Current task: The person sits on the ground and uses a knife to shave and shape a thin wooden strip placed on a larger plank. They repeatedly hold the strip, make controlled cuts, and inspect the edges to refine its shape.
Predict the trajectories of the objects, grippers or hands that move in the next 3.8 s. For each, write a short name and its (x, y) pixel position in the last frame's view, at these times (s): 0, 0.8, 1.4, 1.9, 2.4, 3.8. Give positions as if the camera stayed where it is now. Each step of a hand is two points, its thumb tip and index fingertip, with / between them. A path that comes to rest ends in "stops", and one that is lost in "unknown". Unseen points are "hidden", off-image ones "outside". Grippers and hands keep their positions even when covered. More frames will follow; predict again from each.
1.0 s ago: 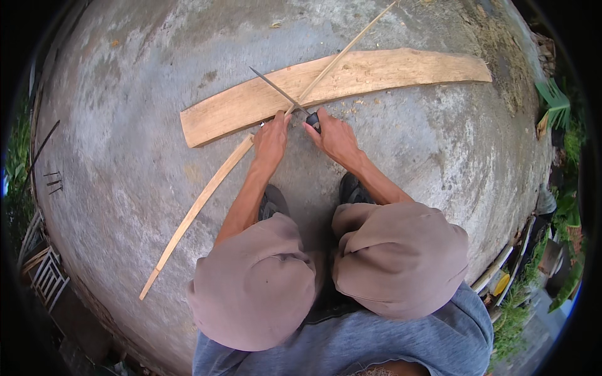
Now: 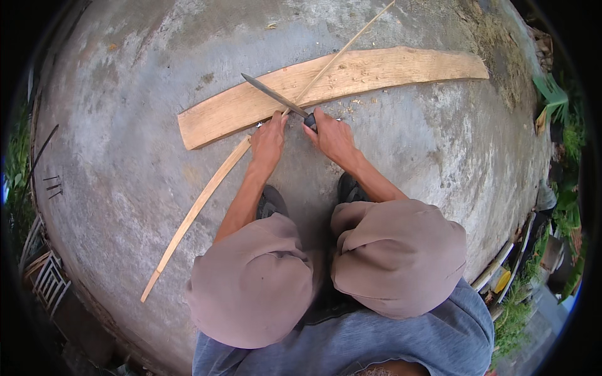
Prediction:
large knife with black handle: (293, 107) (300, 101) (297, 101) (294, 105) (297, 104) (311, 97)
right hand: (301, 127)/(315, 117) (301, 116)/(317, 114) (302, 121)/(316, 116) (306, 124)/(319, 118) (307, 125)/(323, 121) (311, 119)/(322, 122)

